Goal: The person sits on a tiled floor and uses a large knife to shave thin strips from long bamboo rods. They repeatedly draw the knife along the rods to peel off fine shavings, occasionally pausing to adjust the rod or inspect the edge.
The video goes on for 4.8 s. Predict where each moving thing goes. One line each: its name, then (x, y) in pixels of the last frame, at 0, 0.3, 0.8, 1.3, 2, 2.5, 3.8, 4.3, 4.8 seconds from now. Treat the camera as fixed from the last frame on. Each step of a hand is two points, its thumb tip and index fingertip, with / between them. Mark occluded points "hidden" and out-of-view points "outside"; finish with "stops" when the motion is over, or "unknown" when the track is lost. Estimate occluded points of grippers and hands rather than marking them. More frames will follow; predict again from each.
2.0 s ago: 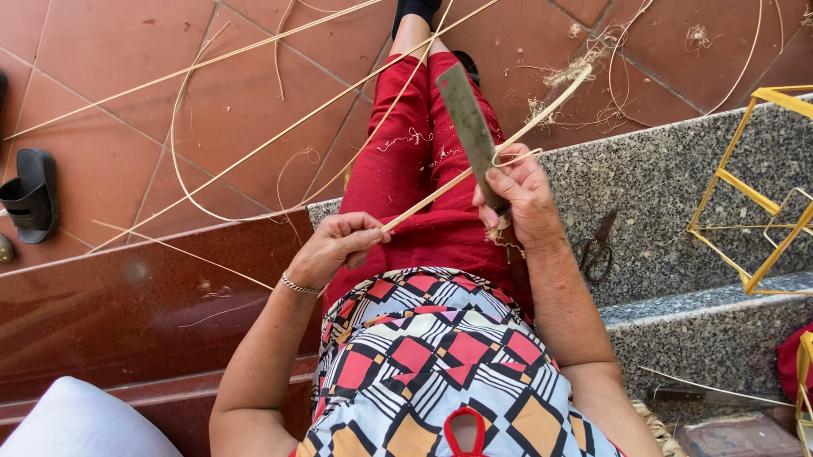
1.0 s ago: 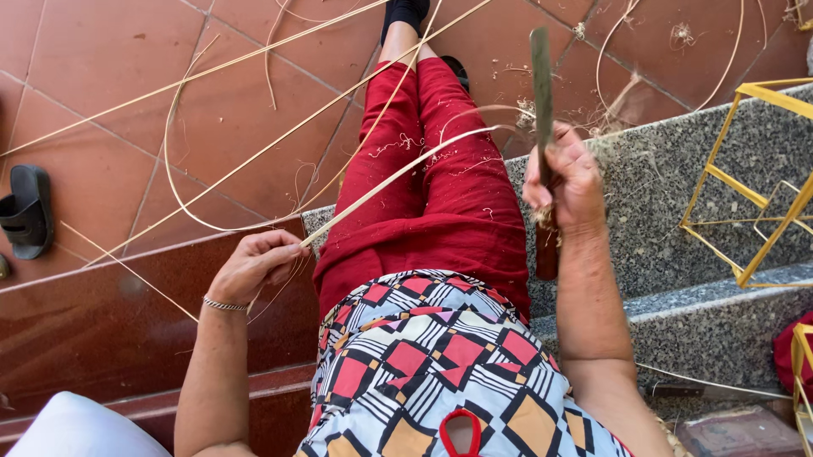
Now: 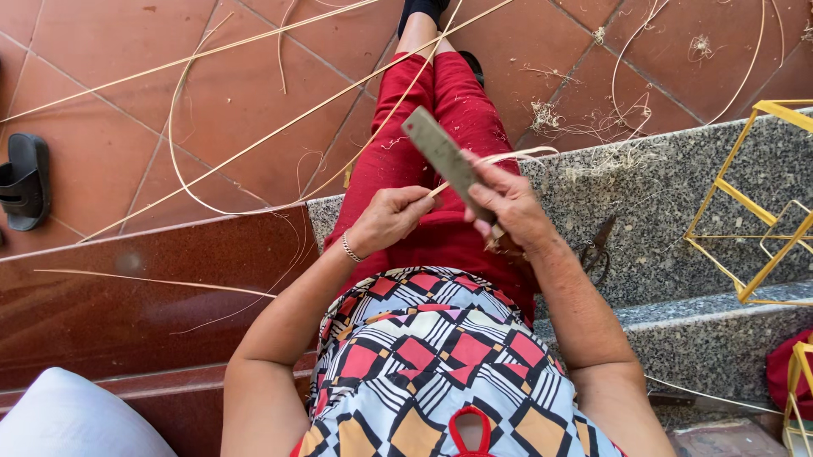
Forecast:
large knife with wooden handle: (470, 190) (592, 149) (512, 193) (448, 216) (491, 185) (511, 171) (467, 194) (476, 189) (605, 136)
long thin bamboo strip: (381, 222) (375, 212) (373, 221) (380, 227) (364, 243) (338, 251) (320, 272) (327, 277) (307, 279)
left hand: (433, 202)/(442, 205) (402, 205)/(413, 208) (412, 204)/(422, 200) (427, 211)/(437, 197) (384, 237)/(393, 224) (346, 252)/(354, 240) (402, 228)/(412, 216) (398, 248)/(407, 235) (376, 240)/(383, 226)
right hand: (474, 188)/(465, 152) (601, 135)/(610, 105) (520, 184)/(502, 166) (452, 209)/(445, 193) (495, 179)/(494, 173) (519, 166)/(521, 156) (478, 191)/(475, 178) (485, 185)/(484, 168) (610, 121)/(600, 115)

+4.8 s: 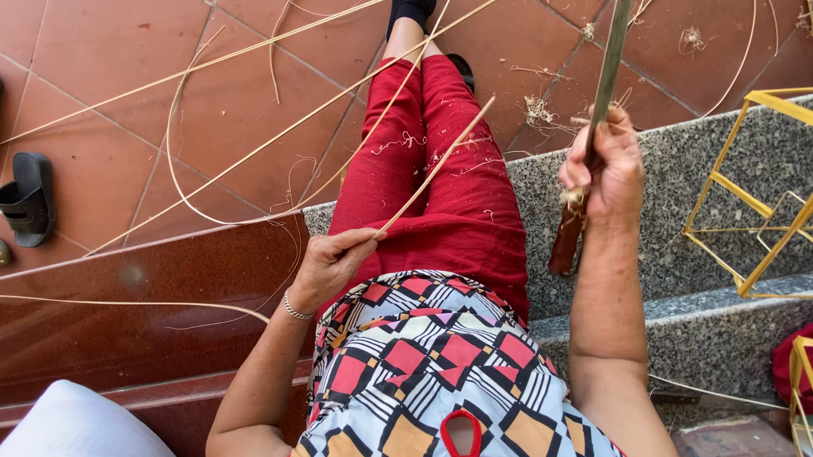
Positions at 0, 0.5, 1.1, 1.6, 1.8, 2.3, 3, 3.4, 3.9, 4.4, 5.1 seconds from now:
large knife with wooden handle: (596, 133) (470, 193) (477, 188) (609, 132) (524, 186) (472, 200) (584, 157) (495, 195) (479, 202) (467, 211) (477, 210)
long thin bamboo strip: (305, 286) (311, 282) (321, 286) (308, 287) (312, 283) (321, 285) (318, 288) (326, 284) (326, 286) (333, 290) (327, 294)
left hand: (373, 245)/(379, 231) (381, 250)/(389, 236) (388, 258)/(396, 240) (367, 252)/(372, 237) (372, 248)/(377, 233) (377, 257)/(386, 245) (386, 244)/(393, 230) (397, 244)/(405, 230) (402, 243)/(408, 226) (431, 230)/(441, 209) (421, 232)/(429, 214)
right hand: (601, 118)/(591, 112) (478, 191)/(475, 172) (487, 185)/(482, 167) (612, 127)/(603, 113) (531, 184)/(531, 139) (476, 198)/(480, 150) (596, 143)/(599, 106) (502, 187)/(490, 160) (480, 198)/(481, 175) (471, 205)/(470, 190) (484, 205)/(475, 178)

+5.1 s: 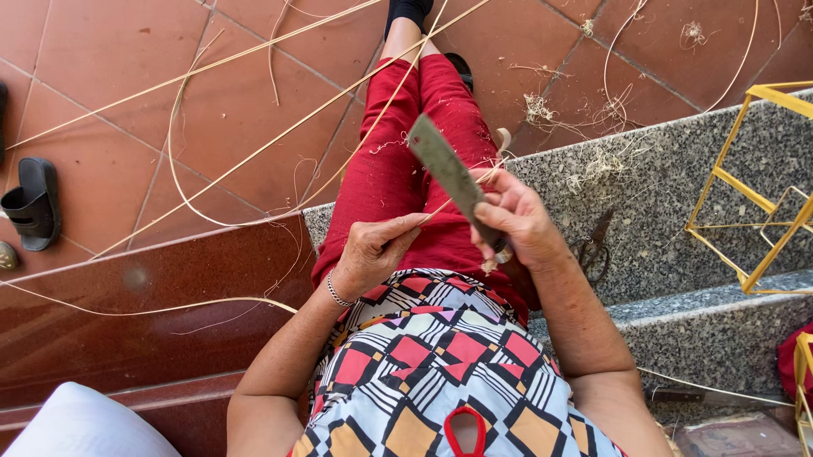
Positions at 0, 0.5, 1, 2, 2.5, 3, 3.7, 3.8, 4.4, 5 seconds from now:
large knife with wooden handle: (474, 209) (484, 202) (604, 182) (530, 158) (439, 230) (475, 198) (503, 177) (511, 173) (641, 135) (516, 157)
long thin bamboo strip: (324, 294) (328, 293) (318, 286) (355, 253) (399, 228) (401, 240) (364, 261) (357, 264) (327, 259) (397, 200)
left hand: (417, 232)/(425, 214) (422, 239)/(434, 219) (409, 225)/(415, 209) (394, 223)/(400, 223) (418, 222)/(426, 212) (404, 239)/(413, 237) (372, 259)/(381, 257) (367, 261)/(377, 258) (333, 257)/(342, 254) (404, 205)/(409, 189)
right hand: (481, 204)/(471, 178) (490, 192)/(490, 183) (635, 129)/(604, 105) (533, 149)/(521, 112) (445, 225)/(434, 208) (480, 195)/(477, 179) (510, 173)/(510, 158) (518, 169)/(518, 154) (653, 112)/(647, 104) (519, 152)/(516, 131)

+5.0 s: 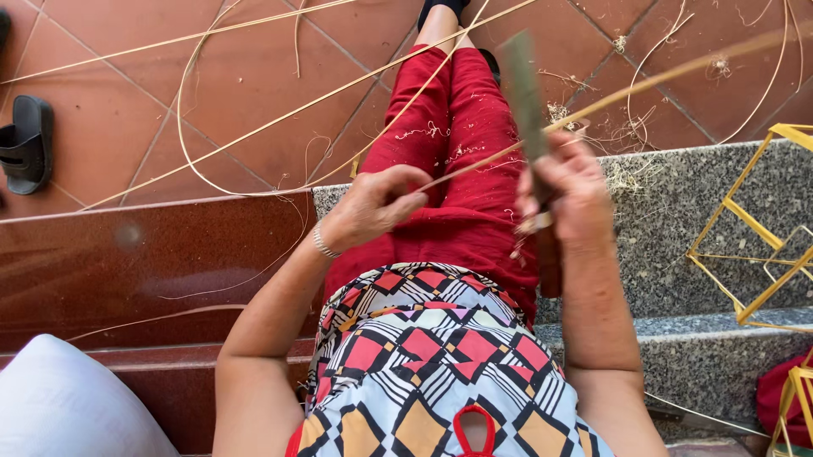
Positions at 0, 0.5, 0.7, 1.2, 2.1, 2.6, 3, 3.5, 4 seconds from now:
large knife with wooden handle: (536, 165) (477, 193) (444, 217) (463, 205) (506, 177) (554, 156) (624, 143) (519, 175) (538, 185)
long thin bamboo strip: (413, 193) (422, 199) (421, 206) (431, 210) (420, 221) (421, 215) (412, 188) (439, 190) (415, 202)
left hand: (420, 199)/(425, 183) (418, 209)/(425, 210) (425, 209)/(432, 206) (420, 223)/(427, 216) (379, 252)/(390, 250) (343, 260)/(356, 261) (336, 238)/(346, 238) (430, 199)/(436, 189) (406, 206)/(403, 203)
right hand: (540, 160)/(539, 139) (486, 193)/(475, 154) (449, 216)/(439, 191) (471, 205)/(466, 181) (511, 176)/(510, 158) (564, 153)/(569, 135) (638, 127)/(626, 97) (526, 172)/(521, 155) (545, 161)/(524, 146)

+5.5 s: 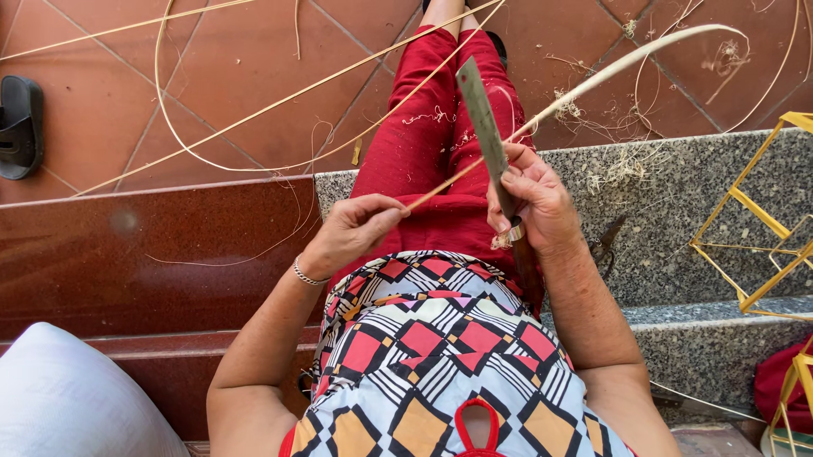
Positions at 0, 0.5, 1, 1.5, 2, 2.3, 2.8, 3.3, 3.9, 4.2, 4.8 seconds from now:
large knife with wooden handle: (499, 180) (455, 212) (474, 197) (476, 206) (556, 178) (452, 213) (466, 198) (491, 178) (523, 154) (473, 180) (486, 181)
long thin bamboo strip: (419, 202) (417, 214) (412, 228) (409, 221) (414, 205) (453, 184) (440, 204) (416, 218) (376, 223) (404, 210) (410, 209)
left hand: (395, 213)/(407, 213) (427, 204)/(440, 213) (417, 216)/(423, 229) (419, 207)/(428, 219) (390, 222)/(396, 225) (425, 210)/(428, 204) (415, 228)/(419, 224) (378, 251)/(382, 249) (329, 251)/(335, 248) (406, 224)/(408, 202) (425, 195)/(431, 200)
right hand: (509, 176)/(498, 152) (464, 208)/(451, 178) (482, 198)/(470, 170) (482, 202)/(465, 172) (566, 137)/(549, 105) (457, 211)/(442, 186) (474, 197)/(469, 183) (493, 173)/(493, 159) (528, 145)/(534, 134) (477, 171)/(482, 157) (489, 172)/(490, 162)

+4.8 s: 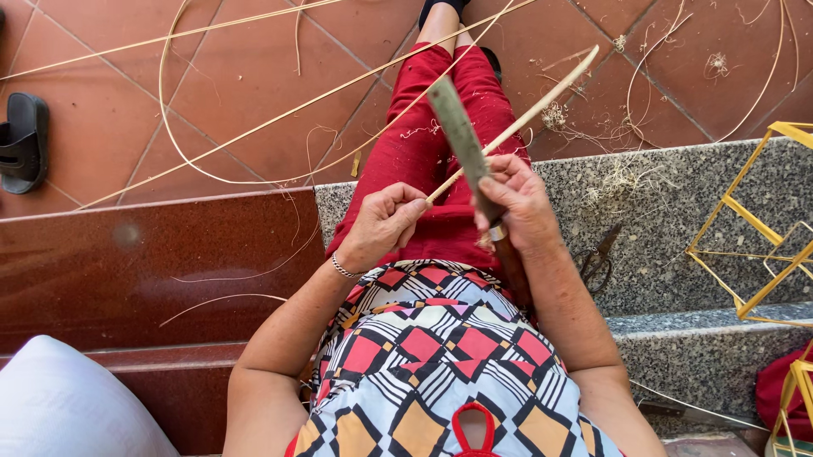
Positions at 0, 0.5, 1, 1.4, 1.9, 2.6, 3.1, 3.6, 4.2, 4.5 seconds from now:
large knife with wooden handle: (480, 188) (476, 193) (482, 190) (573, 158) (614, 173) (705, 192) (594, 175) (520, 214) (467, 178) (470, 175)
long thin bamboo strip: (406, 216) (409, 219) (408, 223) (387, 222) (323, 198) (200, 194) (307, 169) (330, 192) (344, 223) (344, 222)
left hand: (420, 202)/(427, 207) (422, 204)/(429, 210) (422, 209)/(429, 213) (398, 212)/(403, 218) (310, 199)/(316, 201) (187, 197)/(183, 196) (382, 132)/(383, 118) (414, 128)/(415, 123) (447, 160)/(454, 160) (446, 162)/(452, 164)
right hand: (482, 179)/(484, 169) (484, 187)/(468, 150) (486, 184)/(484, 157) (581, 139)/(584, 120) (620, 146)/(632, 132) (723, 164)/(739, 157) (616, 147)/(583, 135) (506, 169)/(484, 128) (461, 185)/(482, 123) (464, 185)/(474, 136)

